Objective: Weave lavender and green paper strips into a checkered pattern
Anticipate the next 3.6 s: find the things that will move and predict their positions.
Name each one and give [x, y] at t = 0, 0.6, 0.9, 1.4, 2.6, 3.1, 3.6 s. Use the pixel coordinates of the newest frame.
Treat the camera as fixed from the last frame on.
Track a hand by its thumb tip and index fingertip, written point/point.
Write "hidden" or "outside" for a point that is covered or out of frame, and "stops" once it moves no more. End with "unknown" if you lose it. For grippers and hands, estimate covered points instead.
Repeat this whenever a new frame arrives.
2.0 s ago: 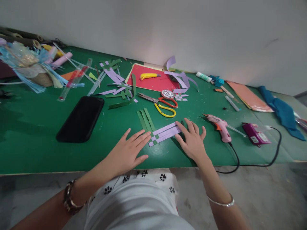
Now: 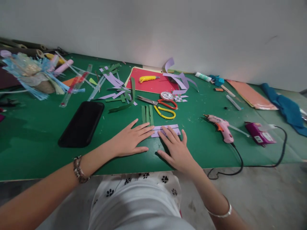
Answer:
left hand: [150, 149]/[155, 133] [149, 149]/[154, 133] [145, 153]/[153, 133] [145, 157]/[150, 135] [148, 142]/[152, 133] stops
right hand: [157, 149]/[157, 133] [158, 148]/[158, 133] [168, 139]/[168, 126] [169, 129]/[176, 118] [176, 128]/[177, 119] [172, 134]/[171, 130] [172, 133]/[171, 132]

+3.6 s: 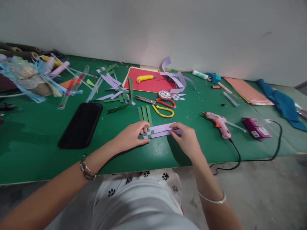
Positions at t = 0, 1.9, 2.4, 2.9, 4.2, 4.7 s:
pink hot glue gun: [219, 122] [218, 120] [199, 120] [176, 129] [179, 128] [186, 127]
left hand: [148, 141]/[149, 130] [139, 131]/[140, 131] [131, 132]/[132, 134] stops
right hand: [171, 131]/[169, 130] [218, 127]/[218, 129] [194, 132]/[199, 129] [175, 140]/[182, 131] [183, 138]/[186, 131] [190, 137]/[192, 131]

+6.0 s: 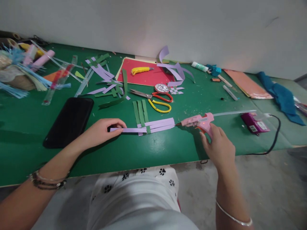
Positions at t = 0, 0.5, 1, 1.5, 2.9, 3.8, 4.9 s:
pink hot glue gun: [200, 122] [224, 121] stops
left hand: [125, 129]/[124, 131] [133, 128]/[134, 127] [148, 128]/[150, 121] [139, 147]/[148, 132] [138, 153]/[151, 134] [138, 153]/[147, 137] [137, 152]/[147, 137]
right hand: [201, 132]/[206, 126] [222, 122]/[226, 125] [151, 126]/[147, 120] [162, 125]/[159, 125] [172, 125]/[167, 126] [174, 125]/[172, 125] [175, 135]/[168, 132]

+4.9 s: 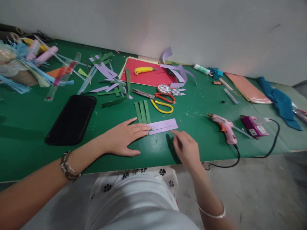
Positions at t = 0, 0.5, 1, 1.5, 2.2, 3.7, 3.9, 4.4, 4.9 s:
lavender and green woven paper strips: [152, 126] [152, 126] [151, 126] [152, 126] [151, 125] [151, 121] [151, 121] [140, 122] [125, 121]
left hand: [139, 151]/[149, 137] [139, 151]/[148, 137] [139, 151]/[149, 136] [139, 151]/[149, 135] [143, 136]/[138, 126] [142, 121]/[138, 106] [141, 120]/[138, 103] [128, 121]/[123, 99] [117, 123]/[113, 118]
right hand: [177, 136]/[170, 133] [174, 137]/[168, 129] [161, 142]/[155, 133] [158, 143]/[154, 133] [177, 140]/[170, 139] [172, 139]/[164, 138] [172, 139]/[165, 139] [176, 136]/[169, 136] [180, 134]/[173, 134]

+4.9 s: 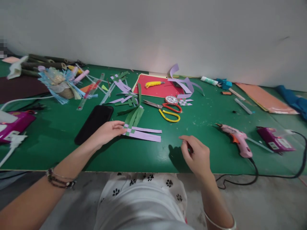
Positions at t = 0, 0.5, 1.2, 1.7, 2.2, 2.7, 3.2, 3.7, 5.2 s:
lavender and green woven paper strips: [136, 128] [144, 114] [160, 109] [162, 101] [130, 97] [124, 103] [152, 133] [151, 133] [150, 137]
left hand: [129, 128]/[126, 124] [137, 111]/[134, 115] [162, 103]/[157, 107] [167, 94]/[156, 101] [118, 86]/[116, 92] [117, 95]/[117, 98] [152, 125]/[146, 128] [150, 123]/[150, 121] [145, 127]/[146, 126]
right hand: [186, 141]/[178, 141] [192, 137]/[184, 137] [169, 98]/[169, 102] [184, 80]/[178, 81] [157, 143]/[154, 139] [224, 95]/[226, 88] [173, 115]/[169, 111] [151, 123]/[153, 128] [149, 128]/[146, 124]

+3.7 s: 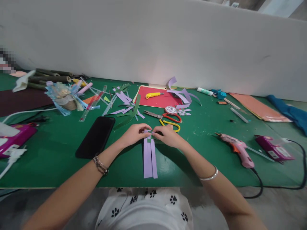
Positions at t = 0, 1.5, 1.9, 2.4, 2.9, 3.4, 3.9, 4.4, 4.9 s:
left hand: [151, 134]/[151, 132] [146, 137]/[147, 137] [146, 139]/[146, 139] [144, 140]/[146, 139] [148, 147]/[146, 135] stops
right hand: [152, 134]/[154, 138] [150, 138]/[147, 135] [151, 138]/[148, 139] [152, 137]/[147, 138] [151, 135]/[148, 136] [149, 147]/[147, 136] [149, 147]/[147, 135] stops

